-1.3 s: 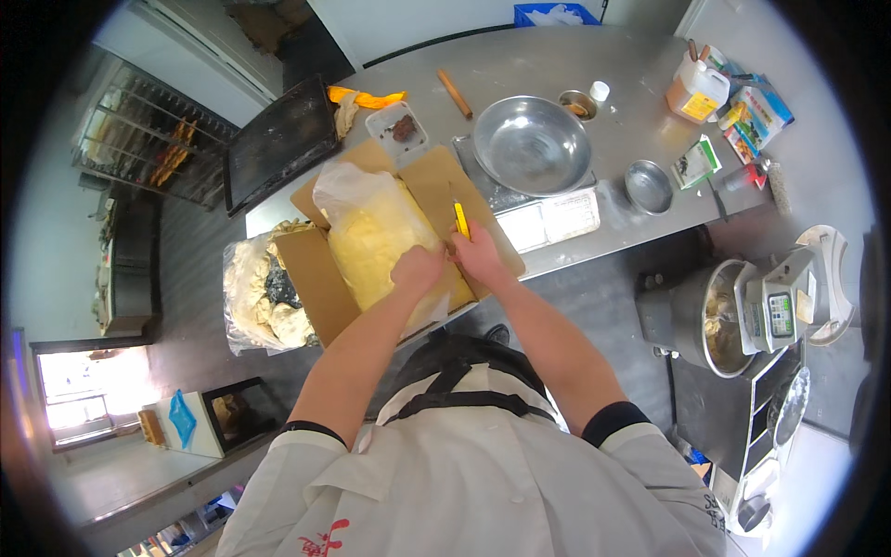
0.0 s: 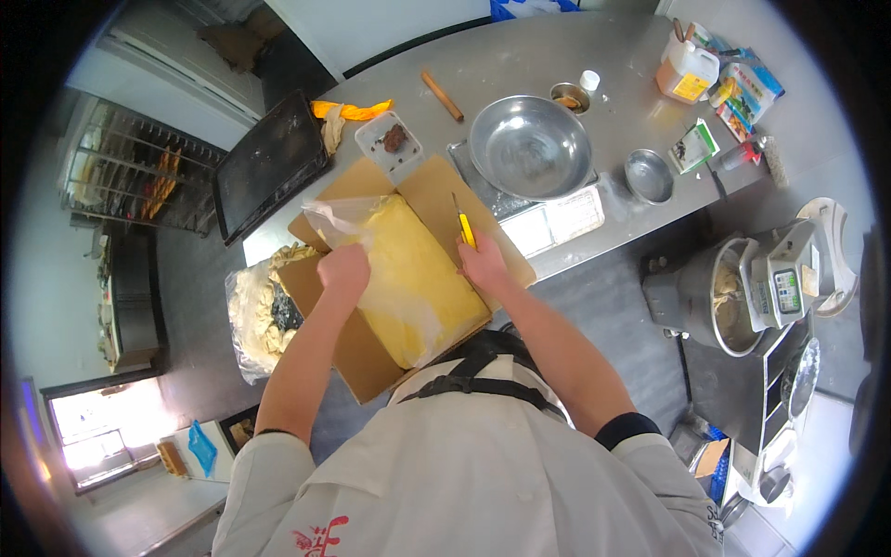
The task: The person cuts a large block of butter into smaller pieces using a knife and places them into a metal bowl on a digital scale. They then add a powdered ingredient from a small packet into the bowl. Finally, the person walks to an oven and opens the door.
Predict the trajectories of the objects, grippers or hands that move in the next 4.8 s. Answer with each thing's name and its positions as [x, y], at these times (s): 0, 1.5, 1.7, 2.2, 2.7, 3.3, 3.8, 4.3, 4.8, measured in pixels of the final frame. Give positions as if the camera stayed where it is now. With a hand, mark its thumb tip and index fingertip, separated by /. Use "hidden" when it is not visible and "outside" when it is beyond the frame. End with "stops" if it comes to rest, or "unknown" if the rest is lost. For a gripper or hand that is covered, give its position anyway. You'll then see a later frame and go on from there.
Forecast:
yellow utility knife: [466, 230] [385, 219] [375, 228] [377, 229] [370, 240] [390, 220] [386, 230] [373, 232] [378, 217]
clear plastic liner: [369, 251] [365, 267] [365, 269] [368, 271] [365, 271] [388, 278] [395, 278] [382, 278] [394, 275]
left hand: [371, 256]/[353, 261] [338, 219]/[340, 217] [336, 225]/[335, 225] [337, 226]/[333, 229] [328, 235]/[325, 235] [343, 263]/[338, 260] [353, 277]/[355, 269] [341, 263]/[342, 263] [370, 301]/[368, 291]
right hand: [459, 242]/[459, 242] [391, 238]/[382, 210] [382, 247]/[372, 217] [386, 244]/[370, 216] [379, 257]/[364, 231] [401, 231]/[378, 216] [401, 236]/[379, 232] [389, 239]/[365, 235] [393, 220]/[367, 218]

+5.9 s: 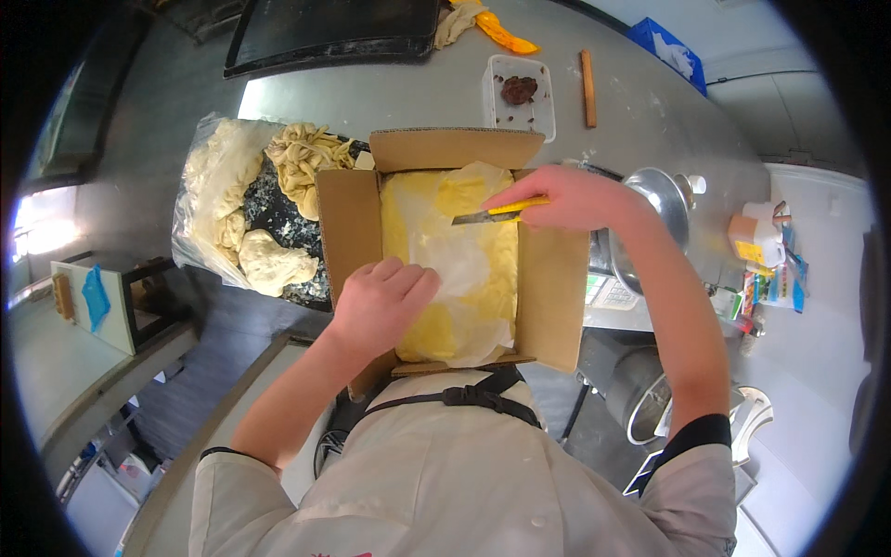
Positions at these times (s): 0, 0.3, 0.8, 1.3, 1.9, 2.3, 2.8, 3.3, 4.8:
yellow utility knife: [504, 210] [446, 223] [449, 229] [518, 226] [532, 249] [515, 274] [478, 271] [484, 264] [477, 299]
clear plastic liner: [452, 260] [456, 266] [470, 276] [478, 283] [471, 262] [456, 271] [441, 286] [439, 288] [462, 323]
left hand: [418, 296]/[425, 285] [424, 303]/[430, 291] [452, 327]/[461, 315] [486, 385]/[492, 383] [467, 272]/[449, 237] [420, 309]/[416, 303] [388, 342]/[387, 335] [413, 312]/[384, 303] [450, 411]/[428, 410]
right hand: [531, 219]/[487, 207] [476, 226]/[432, 223] [477, 227]/[440, 230] [548, 230]/[509, 224] [538, 268]/[527, 232] [525, 291]/[507, 255] [496, 289]/[471, 263] [500, 283]/[474, 256] [501, 305]/[463, 295]

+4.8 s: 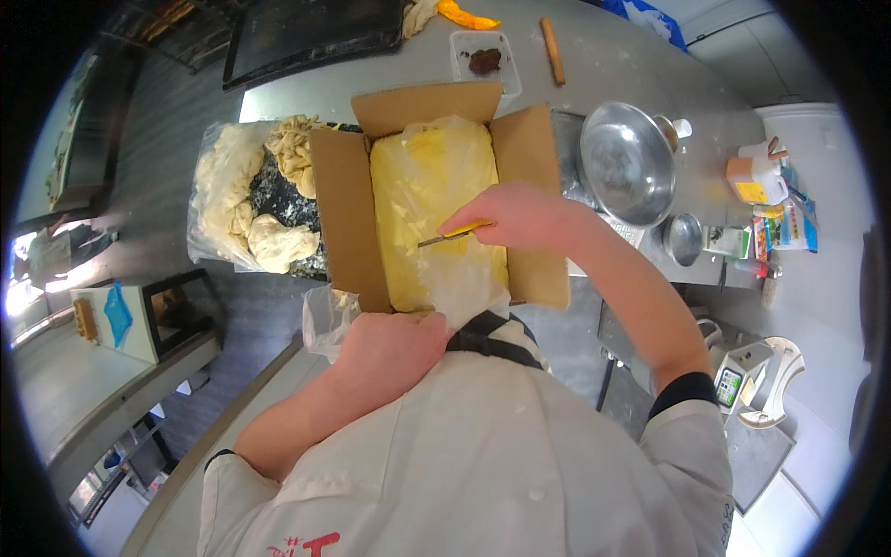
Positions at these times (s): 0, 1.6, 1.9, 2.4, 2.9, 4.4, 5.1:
yellow utility knife: [458, 233] [473, 260] [523, 264] [511, 252] [488, 285] [482, 296] [450, 311]
clear plastic liner: [443, 251] [439, 234] [433, 235] [436, 223] [436, 222] [431, 221] [438, 224]
clear plastic scrap: [331, 320] [416, 291] [374, 279] [328, 261] [320, 267] [304, 241] [311, 241]
left hand: [440, 342]/[418, 344] [405, 284]/[383, 289] [349, 280]/[334, 270] [420, 313]/[414, 307] [387, 313]/[393, 307] [413, 258]/[404, 252] [408, 268]/[402, 263]
right hand: [482, 234]/[445, 230] [502, 269]/[475, 256] [545, 272]/[516, 254] [528, 269]/[500, 242] [514, 295]/[484, 288] [487, 324]/[474, 273] [457, 335]/[446, 298]

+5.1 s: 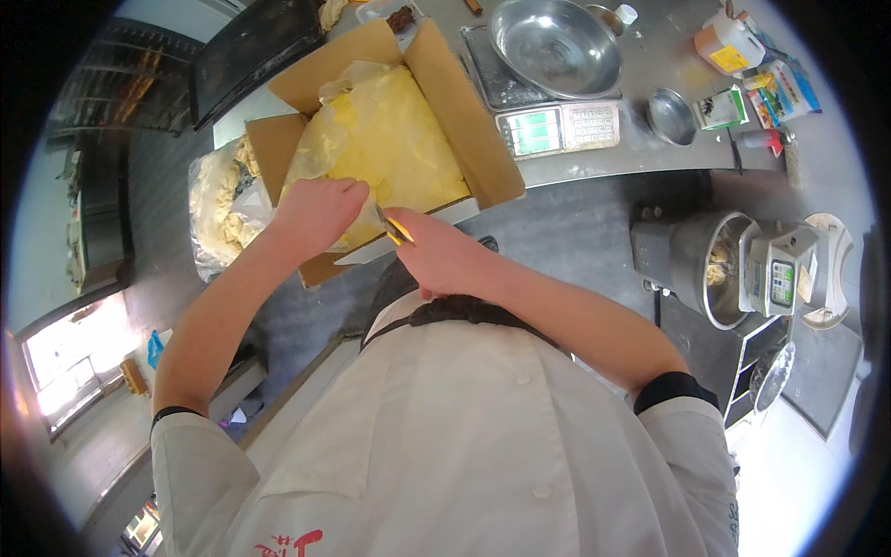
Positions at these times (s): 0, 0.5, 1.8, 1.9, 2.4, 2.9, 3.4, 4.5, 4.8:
yellow utility knife: [397, 230] [373, 227] [367, 225] [361, 232] [305, 276] [312, 279] [348, 276] [298, 232] [306, 246]
clear plastic liner: [369, 156] [367, 155] [347, 164] [347, 164] [340, 162] stops
clear plastic scrap: [256, 203] [252, 206] [259, 220] [256, 220] [260, 232] [260, 234] [247, 245] [223, 278] [218, 284]
left hand: [354, 205]/[346, 202] [341, 186]/[330, 189] [316, 263]/[322, 251] [304, 262]/[311, 248] [264, 267]/[263, 264] [252, 262]/[245, 262] [206, 262]/[204, 253] [278, 265]/[273, 262] [269, 278]/[267, 275]
right hand: [404, 250]/[395, 222] [383, 245]/[368, 213] [376, 245]/[362, 207] [367, 260]/[356, 217] [323, 320]/[316, 268] [313, 306]/[318, 260] [356, 297]/[331, 258] [306, 238]/[288, 231] [314, 250]/[296, 246]

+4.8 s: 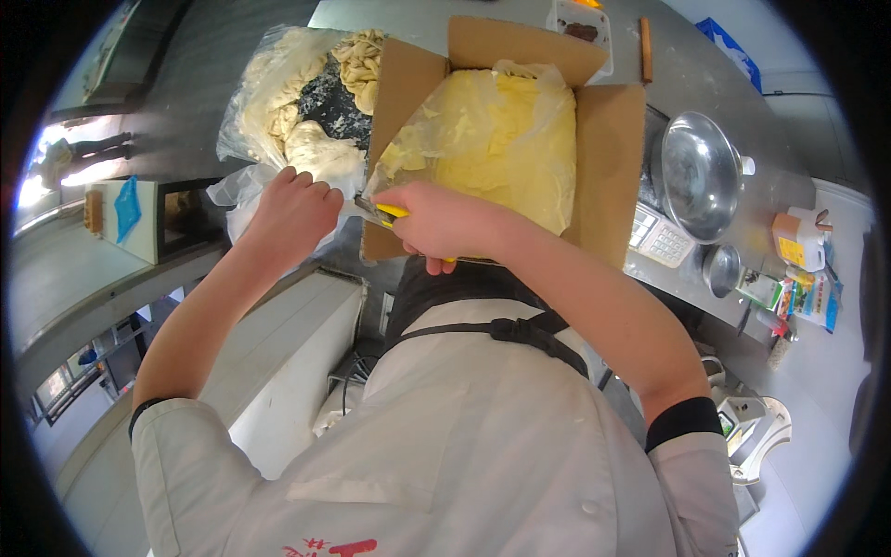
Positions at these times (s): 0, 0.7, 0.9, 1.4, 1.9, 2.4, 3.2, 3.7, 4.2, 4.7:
yellow utility knife: [390, 213] [612, 182] [670, 191] [607, 177] [486, 319] [378, 439] [656, 313] [680, 258] [686, 264] [686, 264]
clear plastic liner: [466, 139] [484, 151] stops
clear plastic scrap: [258, 195] [299, 228] [326, 233] [302, 268] [329, 423] hidden hidden [422, 364] stops
left hand: [320, 215]/[319, 211] [304, 225]/[296, 228] [305, 218]/[297, 213] [225, 374]/[203, 360] [281, 483]/[271, 472] [299, 501]/[288, 495] [422, 409]/[418, 398] [475, 434]/[473, 423] [497, 409]/[497, 401] [513, 427]/[513, 418]
right hand: [404, 228]/[373, 202] [603, 191]/[617, 125] [668, 191]/[680, 132] [611, 171]/[618, 87] [494, 319]/[501, 238] [389, 423]/[372, 379] [642, 314]/[653, 303] [666, 267]/[686, 259] [607, 292]/[602, 278] [598, 211]/[605, 191]

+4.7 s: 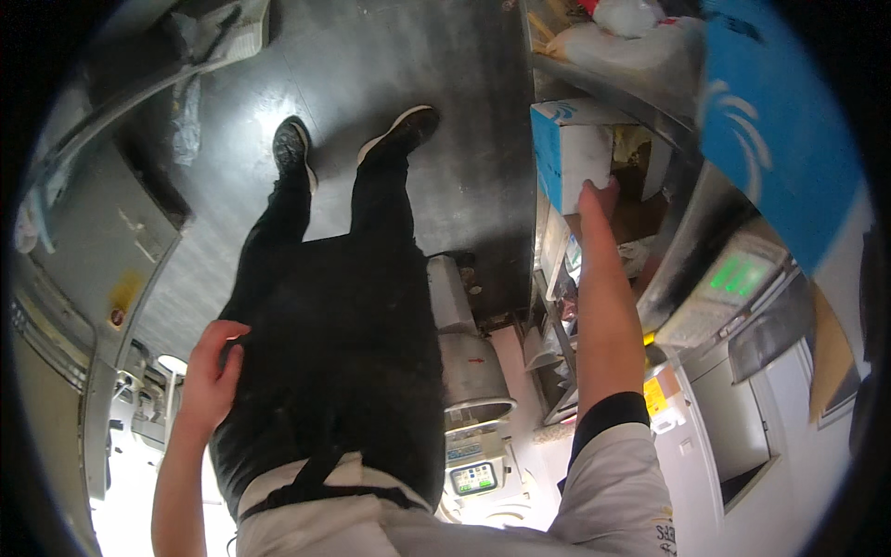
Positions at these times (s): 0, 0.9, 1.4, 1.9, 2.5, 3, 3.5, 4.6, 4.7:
black-handled metal spatula: hidden hidden hidden [615, 207] [509, 426] [656, 290] [632, 270] [653, 277] [649, 271]
left hand: [234, 350]/[242, 331] [258, 298]/[268, 287] [272, 306]/[279, 295] [252, 296]/[260, 284] [161, 256]/[186, 243] unknown
right hand: [587, 176]/[610, 173] [581, 176]/[590, 173] [606, 155]/[612, 156] [609, 227]/[606, 219] [443, 495]/[451, 456] [624, 324]/[626, 323] [605, 317]/[619, 314] [622, 323]/[627, 320] [619, 318]/[626, 314]

